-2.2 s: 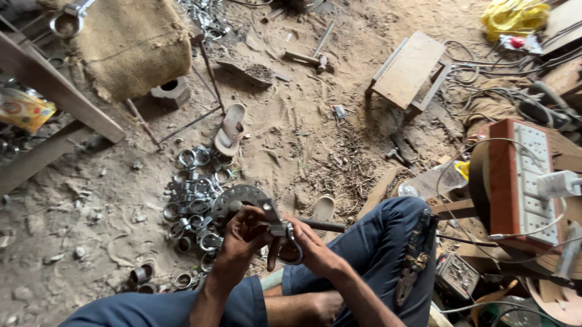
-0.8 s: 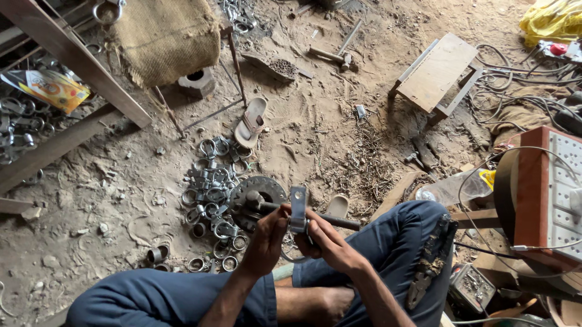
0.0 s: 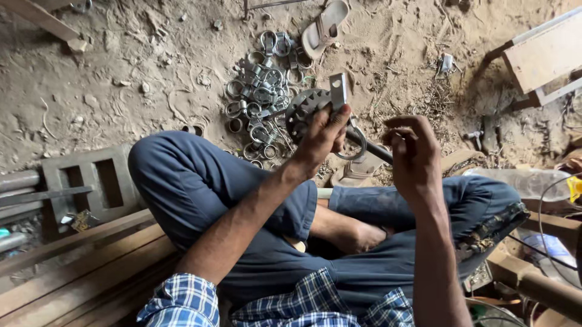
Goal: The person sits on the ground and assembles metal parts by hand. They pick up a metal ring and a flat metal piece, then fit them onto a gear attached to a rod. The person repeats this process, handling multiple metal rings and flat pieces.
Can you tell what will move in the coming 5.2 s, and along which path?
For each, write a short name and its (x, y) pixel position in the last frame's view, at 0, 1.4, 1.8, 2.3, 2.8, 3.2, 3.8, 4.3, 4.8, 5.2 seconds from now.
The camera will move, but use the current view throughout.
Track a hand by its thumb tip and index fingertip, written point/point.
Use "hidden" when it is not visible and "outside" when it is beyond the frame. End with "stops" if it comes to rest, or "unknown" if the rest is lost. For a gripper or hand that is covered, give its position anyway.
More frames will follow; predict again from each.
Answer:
metal ring clamp with flat tab: (346, 120) (341, 126) (347, 121) (351, 124) (354, 127) (354, 127) (349, 128) (354, 135) (360, 127) (347, 122)
left hand: (346, 108)/(344, 125) (335, 118)/(339, 128) (343, 110)/(347, 117) (351, 105)/(348, 127) (356, 114)/(348, 132) (355, 113)/(352, 132) (350, 118)/(354, 128) (359, 116)/(352, 134) (360, 123)/(361, 127) (340, 104)/(343, 125)
right hand: (397, 138)/(390, 122) (371, 124)/(372, 121) (379, 130)/(376, 116) (372, 130)/(375, 130) (365, 135)/(372, 131) (361, 134)/(367, 142) (362, 133)/(364, 140) (364, 145)/(369, 138) (380, 136)/(384, 136) (537, 78)/outside

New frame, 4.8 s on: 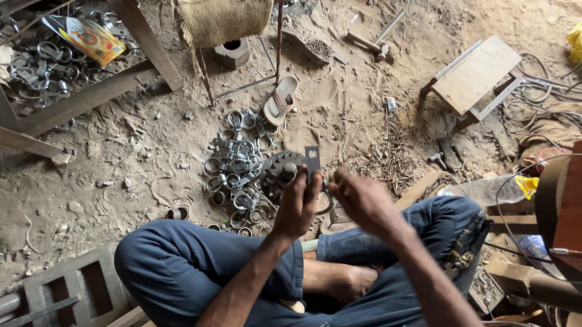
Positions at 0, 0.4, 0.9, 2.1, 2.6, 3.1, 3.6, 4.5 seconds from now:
metal ring clamp with flat tab: (317, 182) (305, 180) (300, 183) (312, 192) (317, 190) (320, 184) (312, 179) (323, 205)
left hand: (316, 179)/(318, 181) (294, 166)/(302, 183) (295, 171)/(300, 179) (310, 185)/(311, 191) (318, 180)/(309, 171) (318, 176)/(315, 169) (313, 176)/(309, 168) (317, 184)/(312, 183)
right hand: (336, 187)/(340, 185) (437, 116)/(479, 87) (323, 189)/(321, 162) (321, 201)/(322, 194) (321, 206)/(321, 192) (388, 180)/(388, 160) (555, 140)/(577, 117) (331, 204)/(333, 197)

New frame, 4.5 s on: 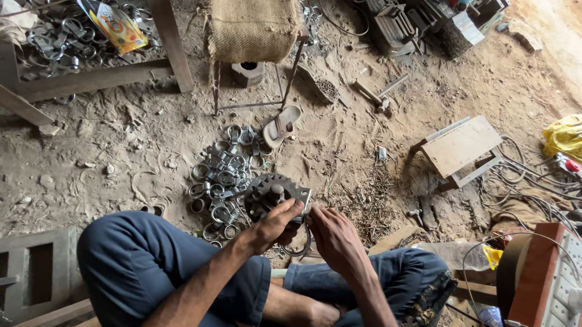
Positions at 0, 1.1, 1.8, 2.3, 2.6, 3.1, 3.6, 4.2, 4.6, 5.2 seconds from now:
metal ring clamp with flat tab: (302, 223) (226, 158) (271, 190) (288, 218) (286, 227) (279, 203) (284, 224) (286, 234) (283, 213) (274, 185)
small steel wrench: hidden hidden (305, 208) (318, 200) (309, 207) (297, 211) (318, 222) (317, 219) (306, 218) hidden
left hand: (300, 201)/(295, 200) (202, 152)/(218, 166) (264, 171)/(273, 196) (293, 195)/(291, 224) (291, 205)/(289, 222) (273, 181)/(276, 203) (285, 202)/(286, 220) (293, 214)/(293, 235) (281, 192)/(284, 191) (281, 189)/(276, 178)
right hand: (309, 221)/(313, 215) (307, 206)/(307, 203) (327, 210)/(313, 203) (331, 191)/(327, 186) (320, 199)/(317, 193) (305, 222)/(308, 213) (326, 231)/(329, 225) (322, 224)/(327, 214) (309, 224)/(318, 219) (352, 212)/(344, 207)

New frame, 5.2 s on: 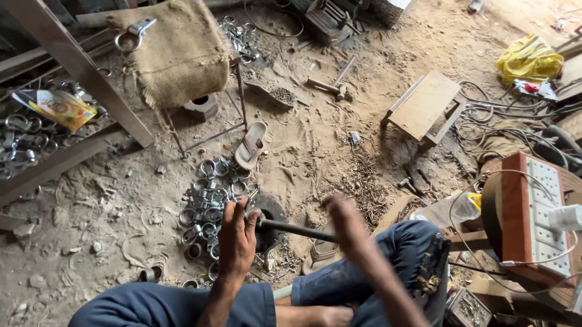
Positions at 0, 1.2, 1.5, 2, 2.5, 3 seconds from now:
metal ring clamp with flat tab: (249, 211) (255, 214) (261, 223) (251, 216) (218, 220) (187, 219)
left hand: (256, 213)/(249, 203) (236, 206)/(255, 212) (245, 204)/(260, 227) (247, 204)/(252, 207) (194, 212)/(208, 213) (176, 213)/(181, 214)
right hand: (333, 208)/(325, 206) (290, 241)/(282, 227) (291, 247)/(284, 236) (327, 222)/(317, 212) (317, 236)/(309, 224) (321, 239)/(313, 225)

